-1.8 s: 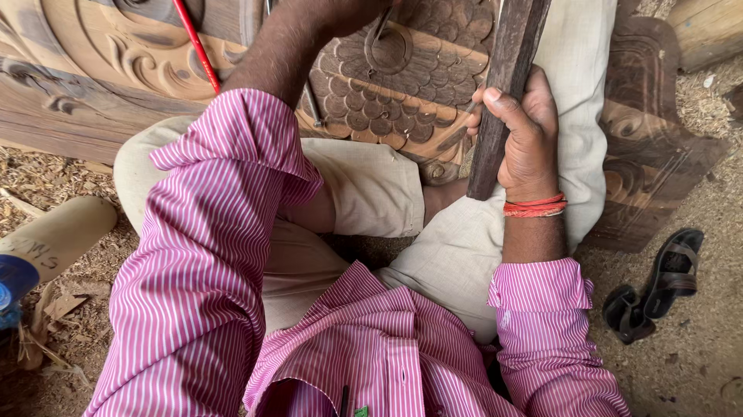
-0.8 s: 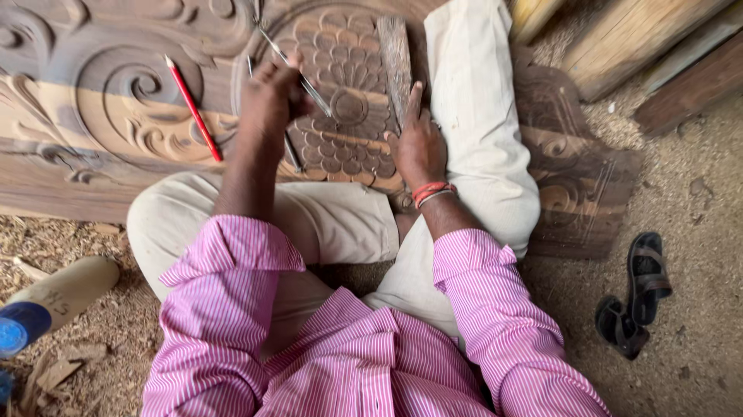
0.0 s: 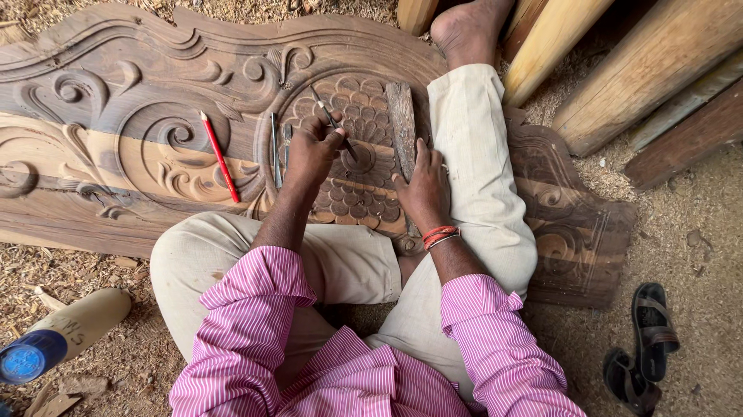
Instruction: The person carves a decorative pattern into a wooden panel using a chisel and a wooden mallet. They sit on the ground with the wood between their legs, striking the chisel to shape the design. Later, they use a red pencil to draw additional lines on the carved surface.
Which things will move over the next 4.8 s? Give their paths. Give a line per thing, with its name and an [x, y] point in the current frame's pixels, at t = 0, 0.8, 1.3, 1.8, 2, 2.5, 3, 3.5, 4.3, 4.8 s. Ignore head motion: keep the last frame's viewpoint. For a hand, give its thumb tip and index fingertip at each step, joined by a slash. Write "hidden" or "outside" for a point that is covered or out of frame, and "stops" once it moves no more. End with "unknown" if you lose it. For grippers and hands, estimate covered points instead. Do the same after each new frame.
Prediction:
dark wooden mallet stick: [405, 145] [406, 163] [405, 162] [416, 164] [421, 159] [407, 155] [408, 164] [405, 165] [391, 151] [406, 145]
thin metal chisel: [333, 123] [328, 124] [328, 134] [333, 129] [337, 120] [335, 121] [339, 137] [342, 137] [332, 129] [348, 145]
left hand: [341, 129]/[339, 117] [337, 129]/[342, 141] [339, 143]/[334, 132] [345, 137]/[340, 126] [346, 130]/[339, 119] [335, 134]/[330, 124] [342, 152]/[340, 139] [347, 152]/[341, 142] [340, 147]/[332, 144] [110, 31]/[106, 19]
right hand: [396, 177]/[423, 137] [392, 188]/[422, 143] [390, 198]/[423, 144] [401, 183]/[429, 147] [406, 168]/[411, 156] [395, 161]/[396, 158] [391, 181]/[403, 165] [387, 186]/[415, 161] [376, 174]/[413, 130] [394, 168]/[428, 134]

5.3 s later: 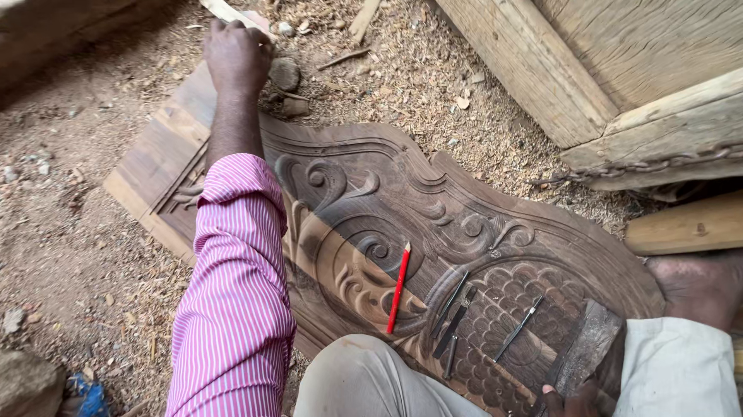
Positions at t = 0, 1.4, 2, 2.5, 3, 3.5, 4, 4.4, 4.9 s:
dark wooden mallet stick: [580, 365] [549, 380] [548, 382] [560, 384] [602, 416] outside outside outside [647, 412]
thin metal chisel: [520, 327] [520, 327] [520, 327] [520, 327] [520, 327] [574, 308] [580, 336] stops
left hand: [271, 50]/[262, 43] [444, 288]/[451, 277] [491, 367]/[488, 355] [473, 308]/[464, 290] [524, 328]/[510, 312] [566, 313]/[582, 311] [569, 323]/[585, 329] [566, 331]/[577, 332] [572, 331]/[580, 337]
right hand: [544, 378]/[598, 360] [535, 387]/[574, 375] [534, 397]/[567, 381] [529, 398]/[583, 382] outside/[587, 409] outside/[627, 401] outside/[673, 403] outside [602, 410]/outside

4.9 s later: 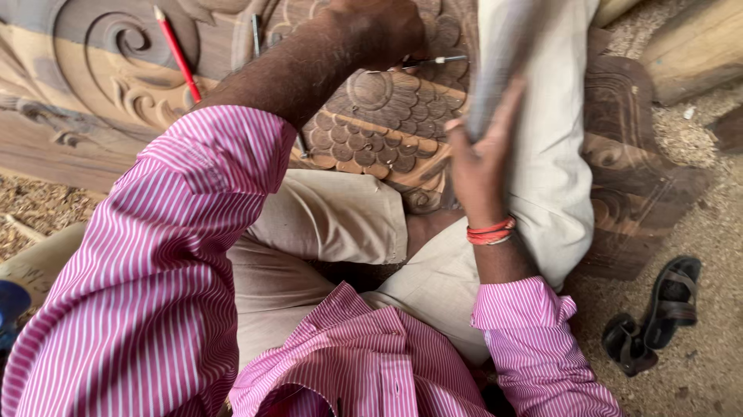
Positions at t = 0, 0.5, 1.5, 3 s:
thin metal chisel: [418, 63] [421, 55] [419, 42] [420, 52]
left hand: [405, 58]/[419, 60] [399, 50]/[415, 50] [383, 44]/[399, 38] [400, 54]/[416, 42]
right hand: [457, 119]/[533, 76] [462, 118]/[530, 64] [467, 117]/[529, 62] [465, 104]/[531, 60]

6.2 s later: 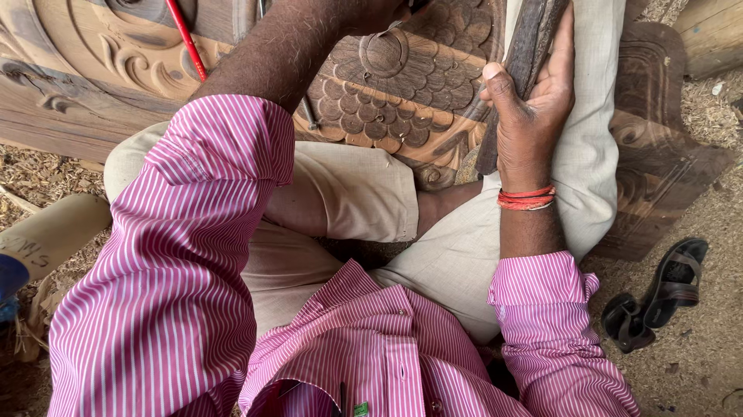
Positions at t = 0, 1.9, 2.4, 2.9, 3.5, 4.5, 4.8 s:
dark wooden mallet stick: [518, 64] [500, 59] [518, 57] [507, 45] [457, 11] [438, 8] [434, 8]
right hand: [490, 71]/[563, 15] [466, 78]/[536, 9] [485, 64]/[551, 7] [478, 74]/[538, 7] [438, 72]/[487, 16] [417, 73]/[469, 21] [417, 71]/[470, 19]

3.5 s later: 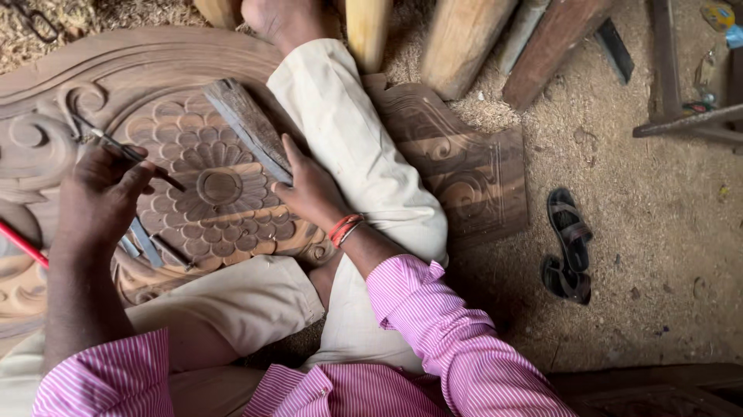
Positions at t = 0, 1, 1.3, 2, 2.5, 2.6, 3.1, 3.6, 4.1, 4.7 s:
dark wooden mallet stick: [265, 145] [254, 148] [252, 149] [278, 148] [274, 153] [275, 156] [285, 144] [292, 143] [291, 144] [281, 145]
thin metal chisel: [130, 153] [138, 162] [141, 162] [185, 172] [215, 152] [219, 154] [226, 150] [224, 147] [228, 147] [225, 140]
left hand: [149, 165]/[144, 158] [158, 176]/[153, 168] [161, 178]/[154, 163] [202, 179]/[190, 165] [215, 169]/[216, 154] [217, 169]/[217, 156] [224, 162]/[218, 154] [220, 154]/[217, 146] [221, 155]/[219, 148] [218, 153]/[214, 144]
right hand: [276, 188]/[291, 136] [266, 194]/[284, 142] [265, 193]/[284, 141] [285, 188]/[300, 137] [283, 198]/[298, 146] [282, 197]/[298, 147] [286, 180]/[295, 121] [283, 172]/[295, 112] [282, 170]/[295, 114] [283, 175]/[291, 117]

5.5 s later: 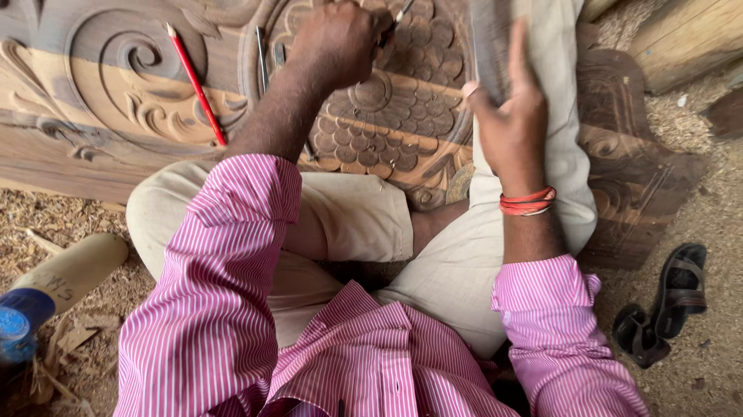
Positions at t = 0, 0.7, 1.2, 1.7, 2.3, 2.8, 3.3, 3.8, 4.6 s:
dark wooden mallet stick: [492, 64] [460, 49] [483, 46] [448, 34] [452, 26] [443, 18] [426, 10] [424, 14] [393, 13]
thin metal chisel: [389, 29] [384, 27] [383, 30] [376, 29] [369, 29] [363, 32] [357, 31] [352, 33] [347, 35]
left hand: [371, 42]/[380, 25] [371, 38]/[371, 24] [362, 43]/[366, 28] [352, 49]/[359, 30] [353, 53]/[351, 35] [355, 54]/[347, 37] [353, 55]/[346, 37] [350, 57]/[345, 45] [343, 53]/[341, 40]
right hand: [467, 95]/[515, 23] [460, 81]/[495, 1] [460, 72]/outside [455, 90]/[478, 4] [445, 57]/outside [439, 57]/outside [433, 41]/outside [425, 51]/outside [416, 44]/[425, 0]

